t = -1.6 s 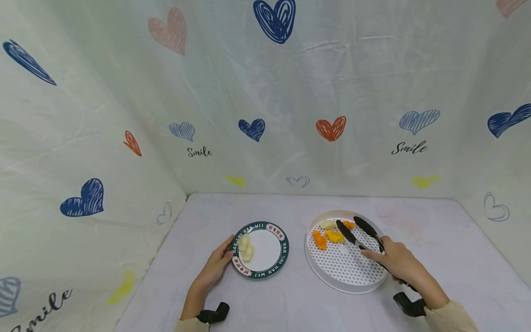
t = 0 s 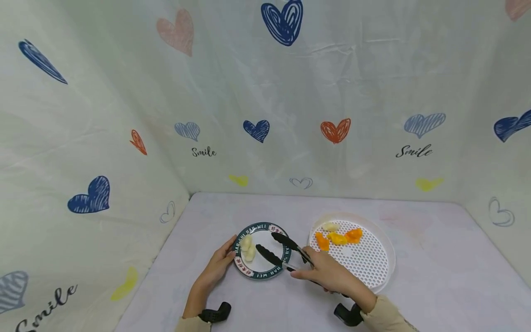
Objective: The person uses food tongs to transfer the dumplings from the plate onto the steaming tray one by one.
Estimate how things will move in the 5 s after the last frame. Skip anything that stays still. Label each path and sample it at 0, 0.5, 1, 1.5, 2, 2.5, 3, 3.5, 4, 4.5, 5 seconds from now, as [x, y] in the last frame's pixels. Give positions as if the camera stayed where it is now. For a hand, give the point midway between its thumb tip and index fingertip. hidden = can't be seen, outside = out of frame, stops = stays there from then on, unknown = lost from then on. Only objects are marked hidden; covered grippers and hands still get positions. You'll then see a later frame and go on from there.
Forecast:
black food tongs: [290, 256] [275, 264] [274, 263] [275, 264] [276, 264] [280, 262] [289, 263] [291, 265] [292, 266] [295, 263] [303, 259]
white dumpling: [250, 253] [250, 253] [250, 253] [252, 251] [253, 252] [258, 249] [272, 252] [274, 254] [276, 255] [278, 250] [284, 245]
right hand: [293, 263] [279, 272] [277, 272] [276, 275] [278, 274] [284, 273] [292, 272] [294, 277] [296, 281] [298, 275] [305, 269]

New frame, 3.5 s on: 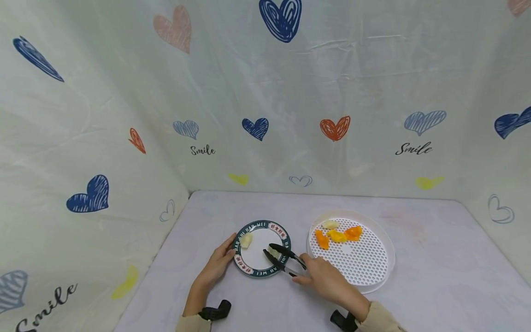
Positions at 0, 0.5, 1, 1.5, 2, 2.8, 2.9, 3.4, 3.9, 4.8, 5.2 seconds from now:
black food tongs: [290, 263] [292, 264] [294, 261] [302, 257] [332, 253] [347, 261] [347, 262] [348, 264] [349, 263] [316, 244] [286, 249]
white dumpling: [274, 252] [275, 253] [277, 248] [283, 243] [311, 237] [326, 248] [326, 249] [325, 254] [327, 252] [333, 252] [333, 252]
right hand: [294, 275] [296, 279] [298, 273] [305, 267] [335, 263] [353, 271] [353, 272] [353, 274] [357, 272] [320, 252] [291, 255]

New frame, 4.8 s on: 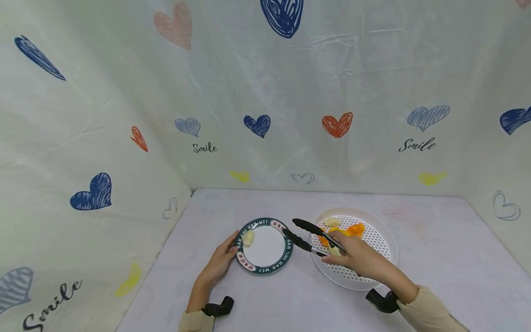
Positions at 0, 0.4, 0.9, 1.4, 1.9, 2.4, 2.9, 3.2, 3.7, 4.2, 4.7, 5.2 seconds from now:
black food tongs: [318, 242] [288, 246] [271, 248] [270, 247] [271, 248] [275, 250] [286, 253] [302, 253] [341, 258] [363, 261] [377, 262] [382, 262]
white dumpling: [248, 238] [248, 238] [248, 238] [249, 235] [250, 236] [253, 239] [262, 241] [276, 239] [312, 240] [333, 241] [346, 244] [353, 245]
right hand: [322, 250] [293, 252] [276, 255] [272, 256] [273, 257] [279, 258] [292, 262] [309, 263] [347, 268] [372, 274] [386, 276] [393, 274]

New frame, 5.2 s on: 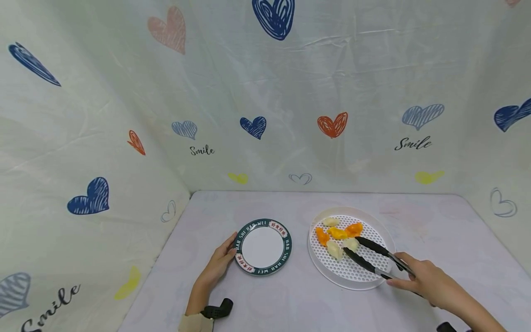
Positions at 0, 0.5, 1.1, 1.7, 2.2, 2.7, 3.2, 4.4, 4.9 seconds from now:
black food tongs: [380, 261] [380, 260] [377, 255] [347, 250] [315, 252] [287, 255] [277, 259] stops
right hand: [391, 273] [389, 271] [387, 267] [357, 260] [323, 263] [294, 267] [283, 271] stops

